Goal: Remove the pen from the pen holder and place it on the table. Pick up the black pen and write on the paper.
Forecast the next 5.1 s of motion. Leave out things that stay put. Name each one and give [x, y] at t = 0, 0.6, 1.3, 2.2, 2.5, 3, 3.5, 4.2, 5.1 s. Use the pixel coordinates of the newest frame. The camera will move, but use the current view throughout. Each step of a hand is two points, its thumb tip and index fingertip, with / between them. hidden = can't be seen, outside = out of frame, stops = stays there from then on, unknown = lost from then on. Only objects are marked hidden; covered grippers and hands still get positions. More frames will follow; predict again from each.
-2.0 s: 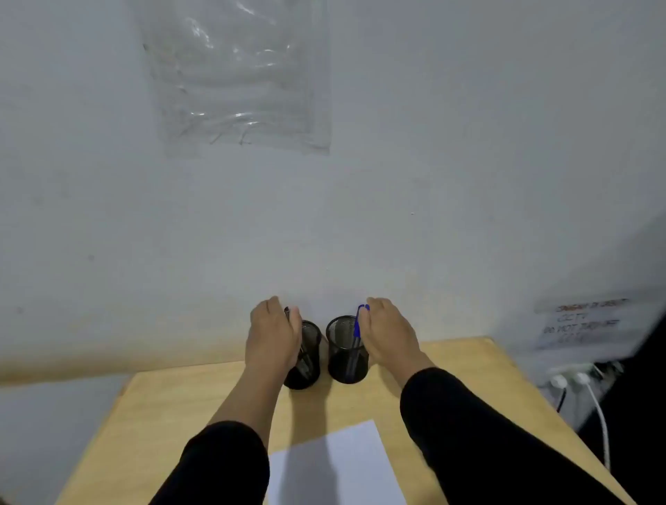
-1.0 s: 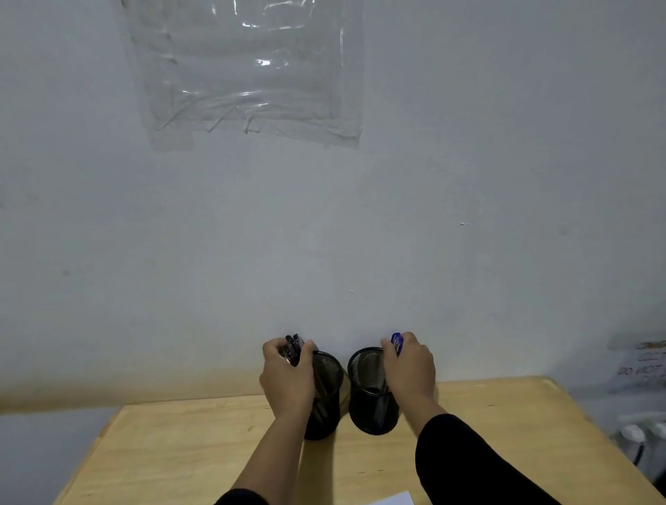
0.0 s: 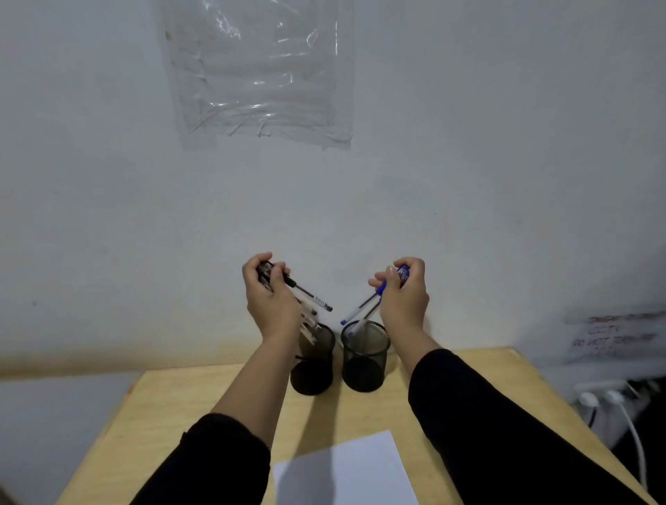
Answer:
black gel pen: [287, 296] [286, 421] [287, 419] [289, 416] [318, 414] [381, 460] outside [346, 492] [324, 504]
black gel pen: [286, 304] [290, 432] [292, 447] [275, 447] stops
black gel pen: [289, 292] [288, 425] [290, 425] [283, 431] stops
black gel pen: [297, 286] [287, 404] [285, 399] hidden hidden [284, 403] stops
blue gel pen: [375, 296] [379, 398] [359, 400] stops
blue gel pen: [379, 302] [381, 411] [370, 431] [375, 431] stops
white sheet of paper: [343, 476] [343, 476] [343, 476] [343, 476] [343, 476] [343, 476] [343, 476] outside outside
clear pen cap with black clip: hidden hidden hidden [254, 425] [273, 430] [243, 484] [231, 500] stops
left hand: [275, 268]/[272, 257] [252, 398]/[245, 392] [259, 405]/[257, 405] [258, 426]/[268, 414] [290, 429]/[293, 421] [252, 487]/[256, 476] [292, 481]/[291, 472] outside outside
right hand: [397, 268]/[394, 264] [408, 379]/[411, 374] [363, 393]/[370, 381] [298, 411]/[301, 409] [294, 411]/[299, 424] [352, 448]/[338, 451] [327, 503]/[325, 478] [307, 493]/[300, 498] outside

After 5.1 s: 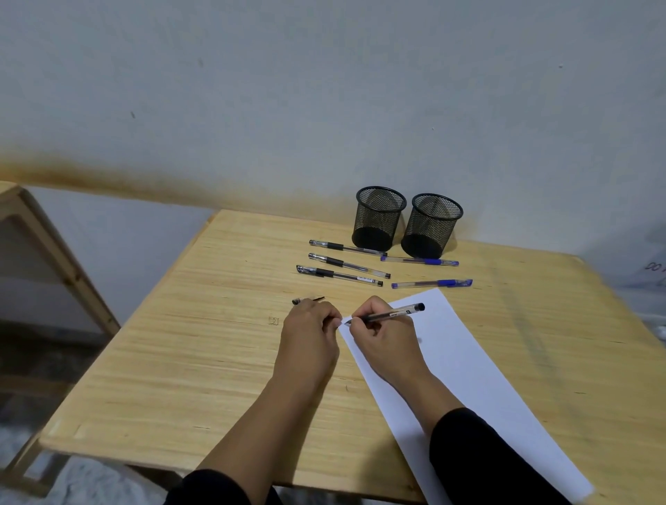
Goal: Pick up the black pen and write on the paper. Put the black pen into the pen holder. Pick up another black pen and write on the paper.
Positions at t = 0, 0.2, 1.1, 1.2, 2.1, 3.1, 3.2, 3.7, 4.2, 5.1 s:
black gel pen: [386, 314] [389, 314] [389, 313] [388, 313] [408, 301] [395, 286] [394, 291] [378, 279] [401, 156] [377, 201]
clear pen cap with black clip: [308, 301] [308, 301] [308, 301] [308, 301] [312, 303] [344, 291] [344, 294] [351, 245] hidden hidden
left hand: [330, 316]/[338, 319] [330, 316]/[338, 318] [331, 315]/[339, 318] [331, 314]/[339, 317] [303, 297]/[311, 295] [346, 289]/[358, 284] [346, 291]/[358, 287] [344, 246]/[361, 232] [374, 196]/[353, 178] [363, 207]/[349, 192]
right hand: [355, 319]/[354, 324] [356, 319]/[358, 326] [359, 314]/[361, 319] [360, 314]/[361, 320] [382, 292]/[372, 289] [370, 281]/[369, 287] [370, 286]/[371, 292] [376, 276]/[374, 274] [399, 150]/[399, 148] [386, 186]/[385, 185]

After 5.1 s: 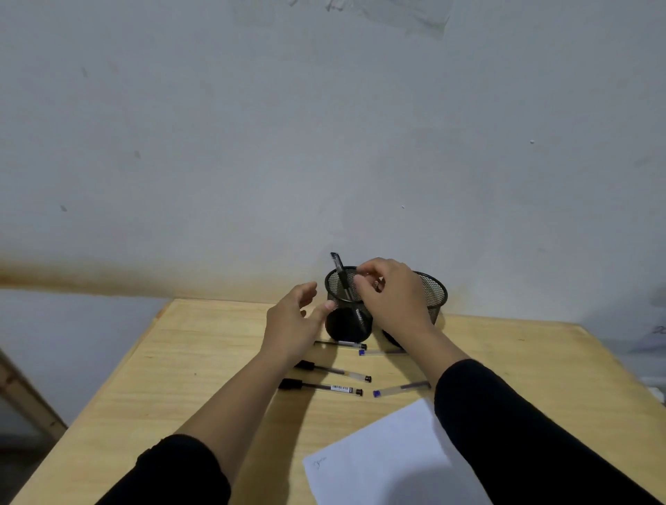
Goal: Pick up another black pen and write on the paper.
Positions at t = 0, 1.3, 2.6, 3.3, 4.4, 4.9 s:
black gel pen: [315, 386] [369, 367] [408, 440] [384, 444] stops
clear pen cap with black clip: hidden [314, 368] [290, 423] stops
left hand: [331, 300]/[316, 280] [325, 373]/[331, 367] [317, 472]/[316, 450] [315, 470]/[311, 442] stops
right hand: [356, 275]/[355, 272] [336, 361]/[338, 371] [363, 442]/[359, 442] [344, 447]/[344, 455] [351, 441]/[351, 448] [353, 439]/[354, 447]

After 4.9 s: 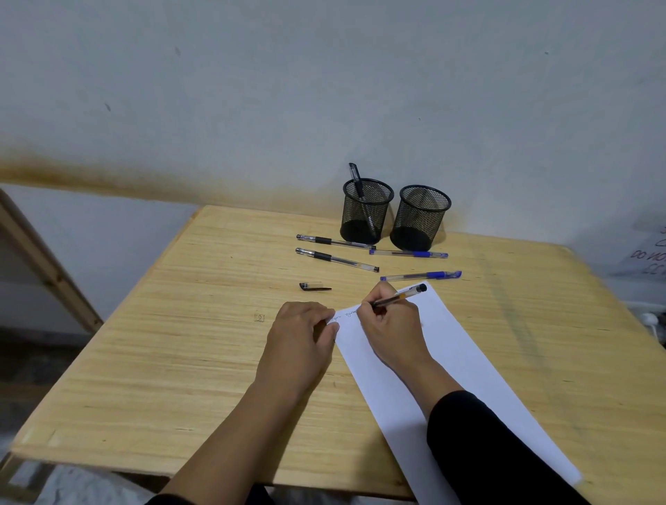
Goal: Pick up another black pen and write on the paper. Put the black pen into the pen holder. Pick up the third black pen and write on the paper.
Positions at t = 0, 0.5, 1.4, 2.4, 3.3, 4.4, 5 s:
black gel pen: [392, 300] [414, 290] [409, 257] [381, 271] [373, 174] [367, 199] [367, 199]
black gel pen: [337, 260] [337, 260] [337, 260] [337, 260] [337, 260] [341, 258] [371, 227]
clear pen cap with black clip: [314, 287] [314, 289] [347, 268] [343, 239] hidden hidden hidden
left hand: [333, 318]/[333, 302] [314, 293]/[313, 280] [337, 267]/[344, 261] [338, 238]/[352, 230] [372, 202]/[344, 177] [318, 257]/[324, 253] [340, 229]/[342, 227]
right hand: [365, 298]/[365, 302] [379, 288]/[378, 288] [385, 254]/[390, 258] [386, 269]/[386, 269] [370, 177]/[372, 177] [347, 257]/[349, 247] [369, 221]/[369, 224]

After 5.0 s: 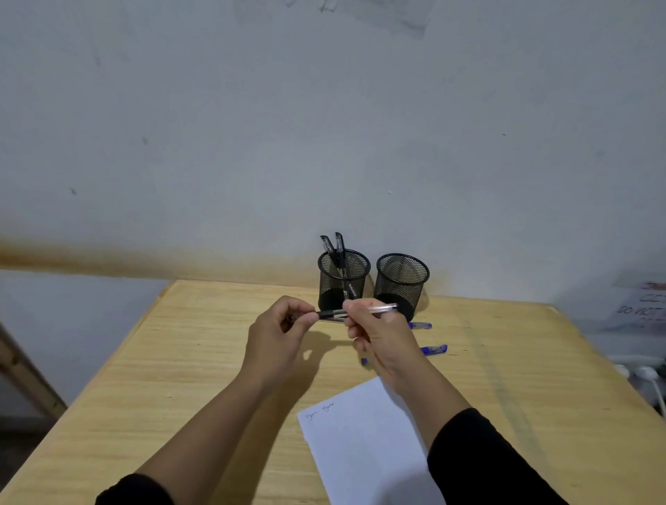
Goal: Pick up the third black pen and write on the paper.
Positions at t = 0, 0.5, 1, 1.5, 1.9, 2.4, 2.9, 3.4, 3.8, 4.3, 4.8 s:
black gel pen: [346, 312] [388, 359] [426, 375] [399, 386] [383, 382] [380, 383] [384, 380] [384, 379] [386, 377] [404, 371] [383, 352]
clear pen cap with black clip: [305, 317] [331, 345] [299, 382] [300, 382] [300, 382] [300, 382] [300, 382] [300, 382] [300, 382] [299, 380] [310, 368]
left hand: [313, 314]/[315, 313] [334, 342]/[342, 341] [310, 385]/[316, 384] [322, 424]/[316, 405] [319, 420]/[312, 399] [319, 419]/[313, 398] [319, 420]/[311, 397] [318, 418]/[311, 398] [318, 418]/[312, 398] [296, 384]/[292, 373] [299, 367]/[311, 367]
right hand: [342, 306]/[343, 309] [368, 344]/[365, 355] [402, 357]/[387, 356] [362, 396]/[355, 396] [353, 389]/[348, 394] [351, 389]/[348, 395] [354, 387]/[351, 393] [356, 385]/[353, 389] [358, 383]/[357, 387] [374, 363]/[366, 369] [356, 356]/[358, 359]

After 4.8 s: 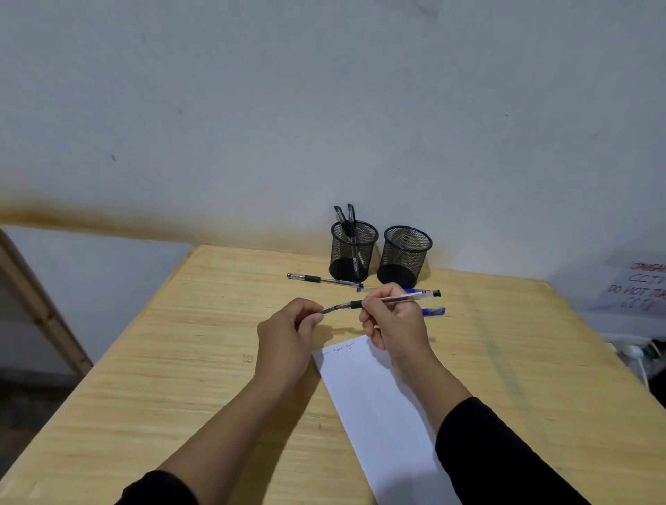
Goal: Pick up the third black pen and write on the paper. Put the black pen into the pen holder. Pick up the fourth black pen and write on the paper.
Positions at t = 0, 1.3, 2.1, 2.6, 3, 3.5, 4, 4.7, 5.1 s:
black gel pen: [388, 300] [357, 287] [357, 221] [350, 241] stops
black gel pen: [325, 280] [325, 280] [325, 280] [325, 280] [325, 280] [325, 289] [338, 269] [420, 314] [433, 339]
clear pen cap with black clip: [325, 311] [337, 248] hidden hidden hidden hidden hidden hidden hidden
clear pen cap with black clip: hidden hidden hidden hidden hidden hidden [300, 268] [316, 311] [312, 326]
left hand: [315, 311]/[325, 311] [334, 248]/[342, 229] [365, 250]/[333, 220] [345, 254]/[325, 229] [304, 268]/[305, 257] [300, 278]/[299, 278] [298, 267]/[308, 266] [311, 308]/[317, 307] [309, 325]/[312, 320]
right hand: [364, 303]/[366, 303] [351, 289]/[349, 283] [355, 219]/[357, 216] [360, 226]/[361, 216] [323, 279]/[321, 260] [323, 281]/[317, 276] [346, 265]/[346, 266] [391, 304]/[377, 304] [396, 328]/[388, 328]

